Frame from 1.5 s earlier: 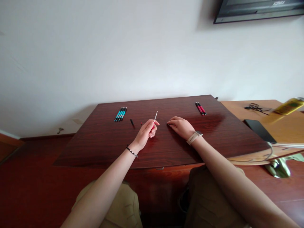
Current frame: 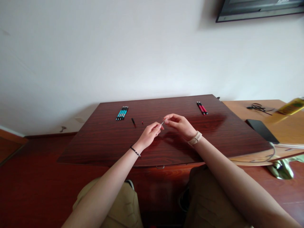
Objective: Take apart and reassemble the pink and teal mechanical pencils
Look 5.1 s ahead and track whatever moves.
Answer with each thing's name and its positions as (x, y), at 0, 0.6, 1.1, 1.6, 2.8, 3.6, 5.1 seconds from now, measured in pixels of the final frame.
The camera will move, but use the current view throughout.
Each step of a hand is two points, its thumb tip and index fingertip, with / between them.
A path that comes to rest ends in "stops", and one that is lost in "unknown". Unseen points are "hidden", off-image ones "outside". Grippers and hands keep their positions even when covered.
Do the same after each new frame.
pink mechanical pencil: (157, 129) (154, 126) (132, 117) (125, 120) (152, 127) (155, 129) (156, 128)
black pencil grip sleeve: (133, 122) (133, 122) (134, 122) (134, 122) (167, 117) (169, 117) (165, 125)
left hand: (161, 125)/(163, 130) (157, 123)/(159, 128) (139, 115)/(138, 116) (133, 120)/(132, 118) (160, 127)/(159, 126) (161, 130)/(161, 131) (161, 129)/(160, 128)
right hand: (166, 122)/(165, 120) (186, 113)/(184, 110) (185, 117)/(185, 115) (184, 118)/(183, 115) (165, 121)/(165, 116) (168, 119)/(168, 115) (164, 128)/(163, 125)

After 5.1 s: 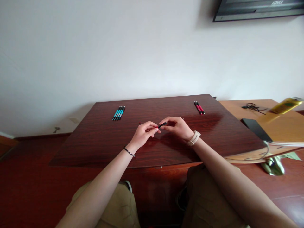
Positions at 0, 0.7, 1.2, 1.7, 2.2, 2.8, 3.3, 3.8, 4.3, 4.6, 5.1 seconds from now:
pink mechanical pencil: (154, 129) (154, 128) (155, 128) (155, 128) (155, 128) (162, 117) (171, 118) (171, 119) (167, 116) (164, 115) (163, 116)
black pencil grip sleeve: (162, 125) (162, 127) (161, 128) (162, 128) (161, 128) (171, 115) (173, 111) (174, 112) (174, 111) (173, 112) (170, 113)
small pencil end cap: (140, 123) (140, 123) (140, 123) (140, 123) (140, 123) hidden hidden hidden (148, 122) (153, 120) (152, 121)
left hand: (159, 129)/(158, 129) (159, 130)/(158, 129) (160, 131)/(159, 130) (160, 130)/(159, 130) (160, 130)/(158, 129) (149, 121)/(150, 119) (140, 123)/(144, 119) (140, 124)/(144, 123) (148, 123)/(148, 124) (153, 123)/(152, 122) (153, 122)/(152, 121)
right hand: (161, 128)/(160, 125) (163, 125)/(166, 131) (162, 127)/(164, 129) (162, 127)/(164, 131) (162, 127)/(163, 130) (170, 115)/(169, 116) (173, 112)/(172, 112) (171, 113)/(171, 113) (175, 110)/(175, 110) (174, 111)/(174, 110) (172, 113)/(171, 112)

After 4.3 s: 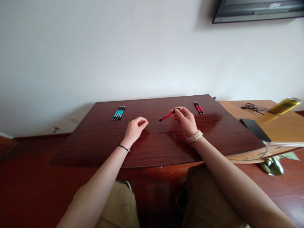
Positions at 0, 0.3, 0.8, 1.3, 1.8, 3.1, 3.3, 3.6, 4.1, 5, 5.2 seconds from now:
pink mechanical pencil: (167, 116) (165, 115) (163, 116) (163, 117) (162, 116) (161, 117) stops
black pencil grip sleeve: (174, 111) (173, 112) (170, 113) (171, 113) (170, 114) (169, 116) (169, 118) stops
right hand: (176, 110)/(175, 110) (174, 111)/(174, 110) (172, 113)/(171, 112) (171, 113)/(170, 113) (172, 113)/(171, 113) (169, 117)/(169, 113) (170, 114)/(169, 114) (168, 117)/(169, 120) (168, 116)/(169, 120) (169, 116)/(170, 120) (168, 118)/(168, 118)

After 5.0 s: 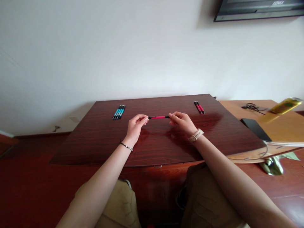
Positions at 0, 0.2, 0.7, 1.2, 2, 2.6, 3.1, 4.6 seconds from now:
right hand: (169, 115)/(170, 120) (168, 117)/(169, 117) (171, 113)/(171, 124) (168, 117)/(169, 121) (170, 113)/(172, 126) (170, 113)/(171, 126) (170, 114)/(171, 126) (180, 112)/(177, 109)

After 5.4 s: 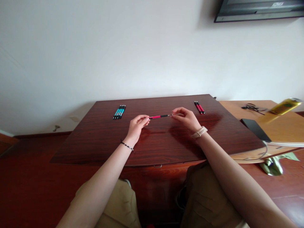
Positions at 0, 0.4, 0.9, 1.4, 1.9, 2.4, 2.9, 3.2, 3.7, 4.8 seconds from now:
pink mechanical pencil: (157, 117) (158, 118) (158, 118) (158, 118) (160, 119) (164, 121) (163, 120) (164, 121) (175, 126) (184, 112)
black pencil grip sleeve: (164, 116) (165, 117) (166, 117) (166, 117) (168, 118) (170, 120) (171, 118) (171, 118) (176, 118) (182, 105)
left hand: (149, 119)/(149, 117) (150, 119)/(150, 118) (151, 120)/(150, 118) (151, 120)/(150, 118) (153, 121)/(152, 120) (156, 125)/(159, 125) (157, 124)/(158, 123) (158, 125)/(161, 121) (172, 139)/(179, 130) (185, 114)/(182, 103)
right hand: (173, 116)/(174, 113) (171, 118)/(172, 113) (171, 114)/(170, 115) (172, 114)/(172, 119) (172, 114)/(176, 121) (171, 115)/(177, 122) (174, 112)/(179, 120) (174, 111)/(178, 120) (175, 111)/(177, 120) (187, 112)/(187, 108)

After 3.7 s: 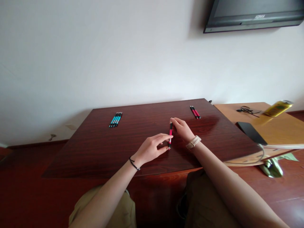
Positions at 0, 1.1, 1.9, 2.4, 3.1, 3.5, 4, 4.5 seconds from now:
pink mechanical pencil: (171, 134) (179, 118) (189, 112) stops
black pencil grip sleeve: (171, 126) (178, 112) (187, 106) (189, 106) (189, 106) (189, 106) (189, 108) (189, 108)
left hand: (168, 147)/(175, 138) (181, 121)/(178, 109) (190, 109)/(187, 104) (190, 109)/(189, 105) (189, 110)/(189, 110) (188, 110)/(188, 111) (146, 116)/(146, 114) (117, 126)/(115, 127)
right hand: (170, 118)/(173, 127) (182, 119)/(183, 114) (186, 126)/(191, 118) (184, 127)/(190, 118) (182, 128)/(188, 118) (182, 128)/(188, 118) (177, 130)/(177, 120) (164, 134)/(164, 125)

